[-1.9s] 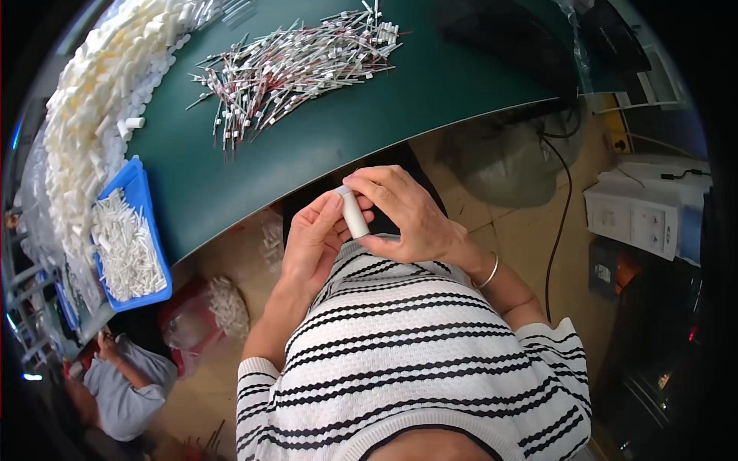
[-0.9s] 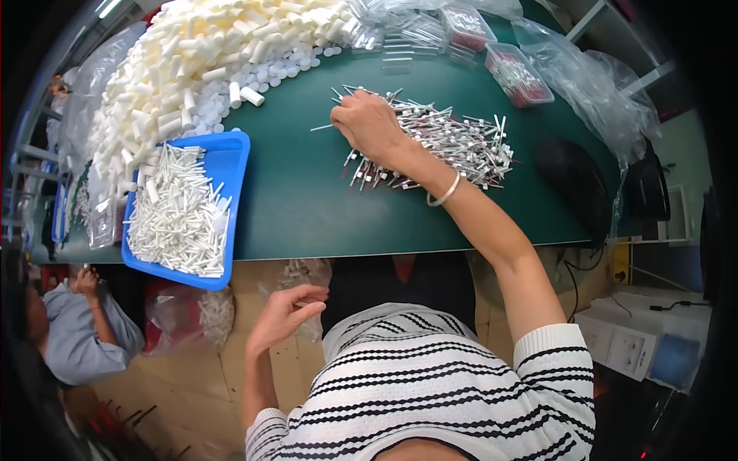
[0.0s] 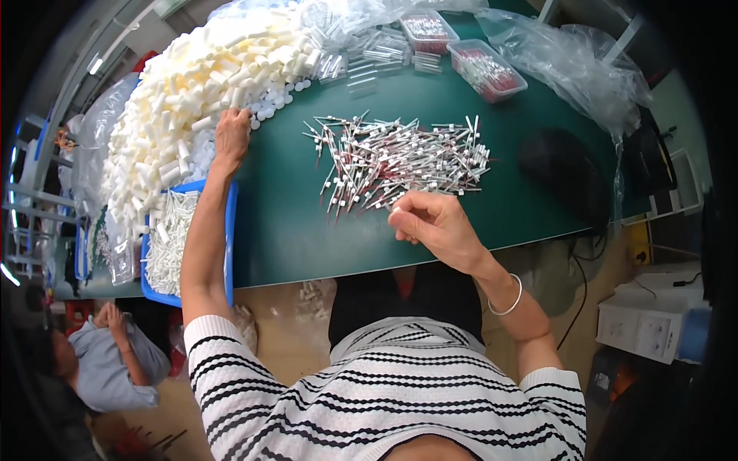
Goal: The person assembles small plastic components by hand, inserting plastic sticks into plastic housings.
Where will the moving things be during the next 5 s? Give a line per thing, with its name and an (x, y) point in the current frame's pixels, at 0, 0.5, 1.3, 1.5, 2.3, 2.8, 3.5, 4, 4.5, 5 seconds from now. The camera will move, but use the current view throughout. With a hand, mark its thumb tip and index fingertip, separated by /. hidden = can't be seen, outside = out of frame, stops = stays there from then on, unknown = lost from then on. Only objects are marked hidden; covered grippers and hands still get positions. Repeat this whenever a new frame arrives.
thin wired stick with white collar: (394, 209) (376, 238) (395, 266) (394, 268) (386, 264) (376, 257) (361, 246) (362, 229) (357, 238) hidden
round translucent cap: hidden (368, 250) (364, 251) (366, 254) (374, 262) (365, 272) (372, 228) (374, 220) (366, 235) (374, 213)
thin white tube: hidden hidden hidden hidden hidden hidden (225, 230) (349, 239) (347, 242) (351, 224)
left hand: (248, 120)/(249, 117) (361, 248)/(371, 240) (352, 247)/(365, 235) (353, 251)/(366, 239) (369, 267)/(374, 249) (365, 280)/(362, 264) (242, 212)/(240, 210) (346, 248)/(349, 238) (345, 248)/(343, 240) (297, 194)/(301, 177)
right hand: (391, 224)/(392, 226) (379, 241)/(373, 250) (398, 271)/(403, 275) (399, 272)/(403, 277) (389, 268)/(394, 270) (371, 275)/(364, 273) (374, 230)/(364, 219) (382, 227)/(373, 207) (369, 241)/(364, 223) (372, 227)/(364, 206)

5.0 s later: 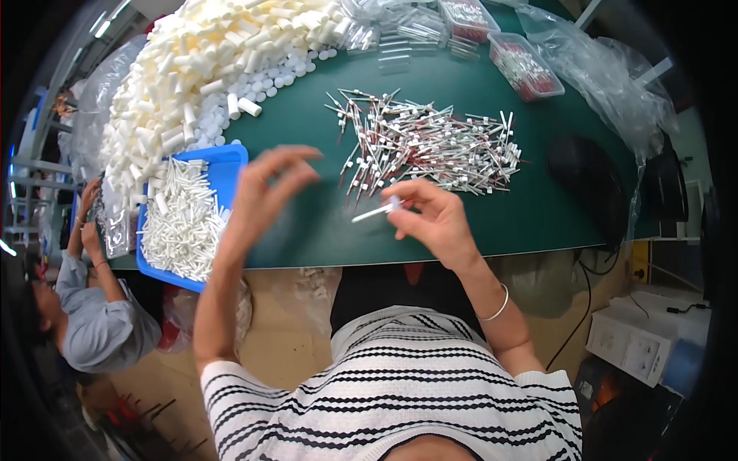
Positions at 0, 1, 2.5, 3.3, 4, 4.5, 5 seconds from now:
round translucent cap: (394, 204) (415, 221) (456, 240) (422, 295) (448, 255) (453, 256) (430, 263)
thin white tube: (369, 214) (393, 227) hidden hidden hidden hidden hidden
white cylindrical housing: (249, 107) (380, 233) (429, 238) (411, 297) (442, 272) (455, 275) (434, 285)
left hand: (309, 176)/(314, 158) (372, 242)/(375, 225) (404, 247)/(412, 232) (408, 296)/(405, 290) (447, 260)/(447, 260) (443, 257)/(450, 260) (425, 263)/(437, 259)
right hand: (392, 219)/(384, 195) (422, 222)/(407, 215) (439, 246)/(432, 228) (429, 299)/(434, 294) (454, 268)/(430, 265) (460, 259)/(452, 277) (452, 304)/(458, 279)

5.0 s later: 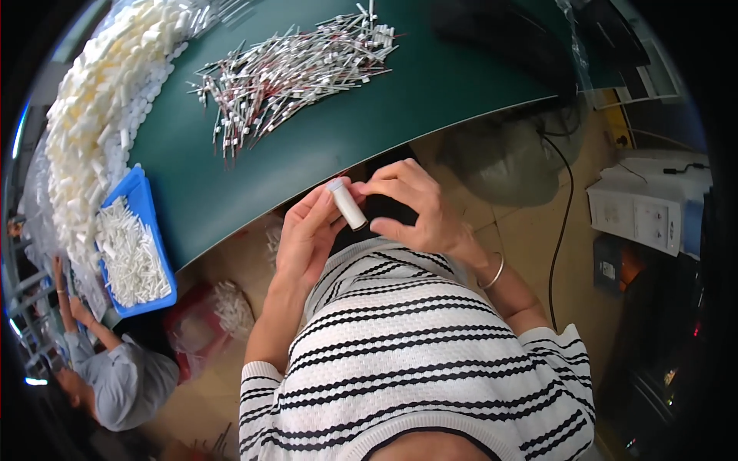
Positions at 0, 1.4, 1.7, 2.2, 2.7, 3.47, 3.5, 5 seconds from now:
thin wired stick with white collar: hidden (198, 93) (191, 66) (269, 134) (295, 174) (311, 185) (310, 184) (304, 196)
round translucent cap: hidden hidden hidden hidden (260, 171) (276, 184) (276, 184) (288, 200)
left hand: (325, 188)/(344, 178) (259, 277)/(260, 258) (118, 159)/(123, 157) (140, 126)/(134, 126) (250, 183)/(257, 156) (265, 190)/(270, 167) (267, 191)/(271, 168) (273, 198)/(279, 190)
right hand: (378, 221)/(369, 190) (206, 86)/(207, 81) (205, 82)/(210, 77) (272, 136)/(256, 118) (302, 177)/(299, 173) (322, 188)/(322, 183) (321, 187)/(322, 183) (316, 197)/(313, 193)

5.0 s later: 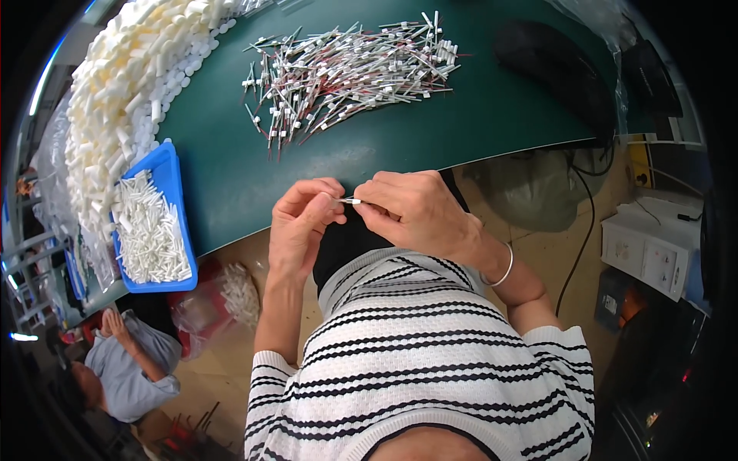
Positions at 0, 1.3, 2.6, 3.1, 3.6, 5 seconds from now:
thin wired stick with white collar: (355, 202) (344, 204) (322, 225) (310, 148) (306, 169) hidden
round translucent cap: (337, 202) (329, 202) (325, 205) (325, 133) (314, 160) (326, 112)
thin white tube: hidden hidden hidden (281, 171) (303, 172) (295, 123)
left hand: (322, 198)/(329, 191) (321, 207)/(323, 185) (165, 209)/(161, 209) (279, 182)/(278, 164) (298, 179)/(294, 171) (154, 116)/(145, 119)
right hand: (367, 204)/(366, 201) (352, 213)/(354, 206) (328, 206)/(310, 199) (332, 138)/(316, 121) (317, 174)/(311, 152) (325, 125)/(317, 104)

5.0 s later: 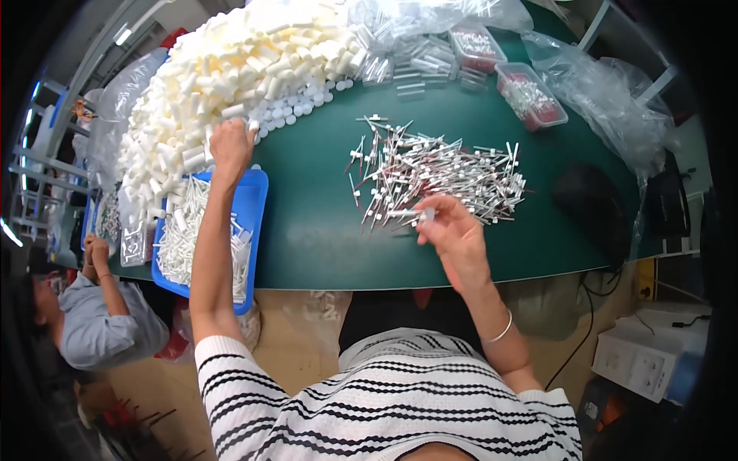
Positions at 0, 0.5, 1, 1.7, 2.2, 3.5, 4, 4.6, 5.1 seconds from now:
round translucent cap: (428, 214) (432, 237) (433, 257) (460, 271) hidden hidden (429, 319) (455, 289) (466, 283)
thin white tube: (401, 213) (406, 241) (407, 268) (431, 283) hidden hidden hidden hidden hidden
white cylindrical housing: (253, 127) (407, 247) (419, 264) (452, 282) (433, 294) (419, 279) (419, 322) (452, 311) (464, 301)
left hand: (251, 131)/(241, 130) (398, 256)/(397, 239) (387, 263)/(401, 256) (410, 286)/(420, 271) (416, 293)/(412, 281) (407, 285)/(412, 267) (416, 320)/(417, 321) (452, 295)/(454, 296) (457, 280)/(471, 289)
right hand: (425, 225)/(423, 205) (439, 236)/(424, 229) (443, 257)/(428, 252) (467, 272)/(452, 265) (436, 293)/(441, 285) (432, 279)/(428, 270) (434, 316)/(431, 311) (462, 301)/(439, 301) (470, 292)/(454, 303)

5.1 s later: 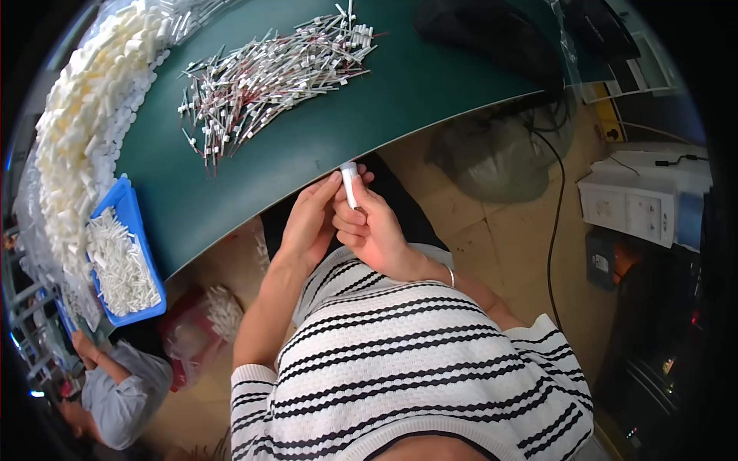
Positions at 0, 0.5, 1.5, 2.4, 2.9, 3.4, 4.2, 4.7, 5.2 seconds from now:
round translucent cap: (348, 168) (348, 167) (300, 215) hidden hidden hidden hidden hidden hidden
white cylindrical housing: (352, 190) (353, 189) (313, 236) hidden hidden hidden hidden hidden hidden
clear plastic bag of white assemblies: (261, 248) (261, 248) (261, 248) (268, 268) (264, 306) (264, 312) (255, 291) (275, 281) (276, 272)
left hand: (336, 170)/(361, 172) (338, 170)/(355, 170) (297, 226)/(316, 218) (254, 312)/(259, 310) (273, 367)/(280, 369) (241, 377)/(245, 376) (309, 309)/(286, 304) (322, 308)/(324, 300) (327, 298)/(322, 290)
right hand: (360, 176)/(345, 198) (363, 175)/(346, 196) (329, 247)/(302, 211) (242, 240)/(234, 234) (242, 297)/(238, 296) (227, 269)/(232, 266) (234, 257)/(229, 252) (276, 223)/(277, 219) (268, 206)/(262, 198)

